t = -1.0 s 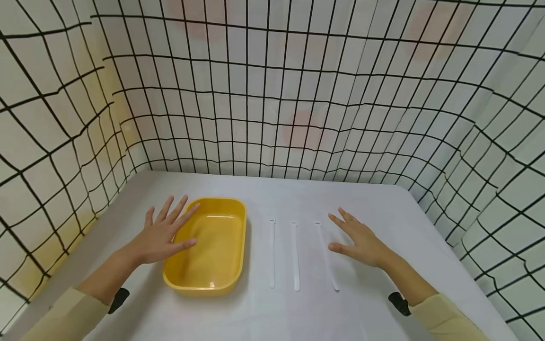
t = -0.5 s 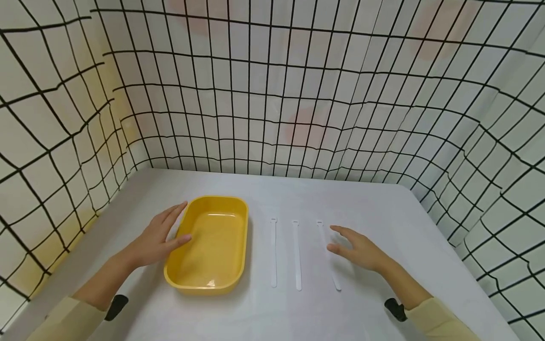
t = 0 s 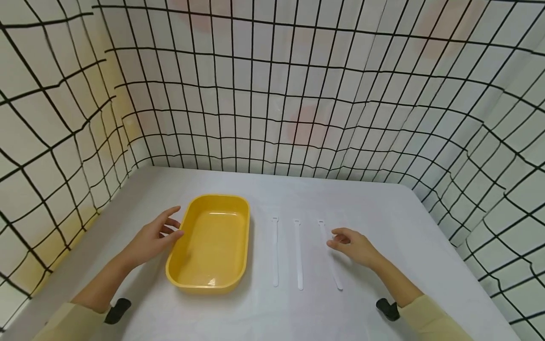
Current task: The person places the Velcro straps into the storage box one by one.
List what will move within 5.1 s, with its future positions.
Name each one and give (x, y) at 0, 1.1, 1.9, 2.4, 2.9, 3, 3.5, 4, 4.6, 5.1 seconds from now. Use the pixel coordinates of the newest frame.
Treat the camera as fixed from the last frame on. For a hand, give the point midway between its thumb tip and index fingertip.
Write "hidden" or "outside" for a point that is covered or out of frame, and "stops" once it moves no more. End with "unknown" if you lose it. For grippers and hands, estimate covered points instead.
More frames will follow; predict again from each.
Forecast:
white Velcro strap: (331, 255) (330, 254) (330, 255) (330, 255) (333, 253) (332, 251) (328, 244) (318, 237) (302, 229) (291, 226)
right hand: (333, 237) (330, 240) (331, 246) (331, 246) (334, 241) (333, 239) (330, 233) (322, 227) (305, 218) (295, 215)

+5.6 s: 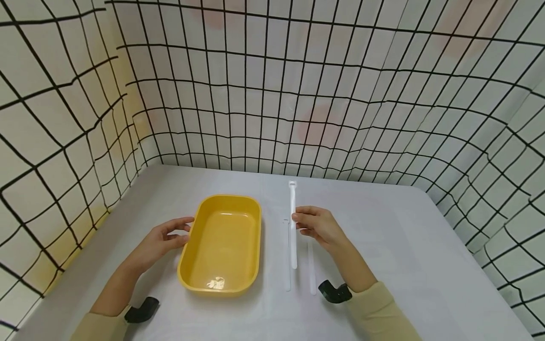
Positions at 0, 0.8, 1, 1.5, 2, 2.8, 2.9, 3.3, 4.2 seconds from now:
white Velcro strap: (293, 225) (270, 225) (264, 226) (250, 230) (238, 231) (215, 240) (213, 241) (209, 240) (205, 245)
right hand: (297, 215) (274, 214) (268, 216) (254, 219) (243, 220) (220, 229) (218, 229) (216, 229) (210, 238)

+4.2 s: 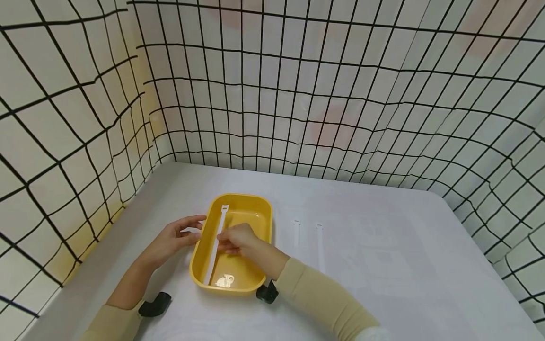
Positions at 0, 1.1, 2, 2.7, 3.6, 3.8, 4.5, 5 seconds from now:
right hand: (221, 237) (226, 245) (226, 235) (236, 229) (272, 237) (280, 238) (313, 239) (328, 243)

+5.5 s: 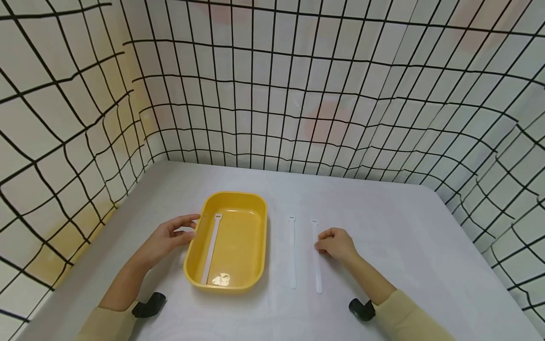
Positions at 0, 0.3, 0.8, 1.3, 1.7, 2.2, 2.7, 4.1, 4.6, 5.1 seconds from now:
white Velcro strap: (317, 257) (316, 256) (317, 256) (316, 254) (317, 253) (319, 245) (316, 242) (289, 238) (277, 236) (264, 233)
right hand: (321, 242) (321, 244) (321, 245) (319, 245) (319, 241) (323, 233) (320, 229) (292, 224) (281, 221) (268, 220)

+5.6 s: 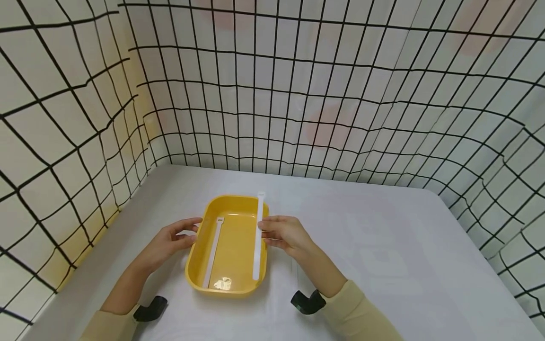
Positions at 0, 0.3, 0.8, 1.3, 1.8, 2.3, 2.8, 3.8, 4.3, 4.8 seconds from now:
white Velcro strap: (259, 236) (255, 234) (243, 235) (237, 236) (230, 237) (225, 239) (223, 240) (221, 244) (223, 248) (223, 250)
right hand: (263, 223) (259, 222) (249, 221) (242, 222) (237, 224) (231, 225) (229, 228) (227, 232) (227, 238) (229, 242)

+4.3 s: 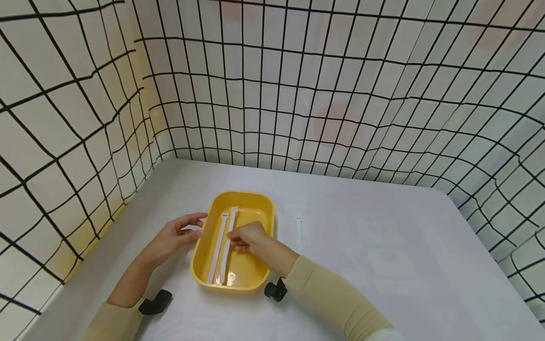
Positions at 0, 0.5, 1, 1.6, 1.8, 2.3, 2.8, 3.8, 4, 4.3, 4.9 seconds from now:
right hand: (231, 234) (233, 238) (234, 238) (235, 241) (234, 241) (233, 237) (225, 230) (241, 241) (247, 241) (261, 241) (283, 242)

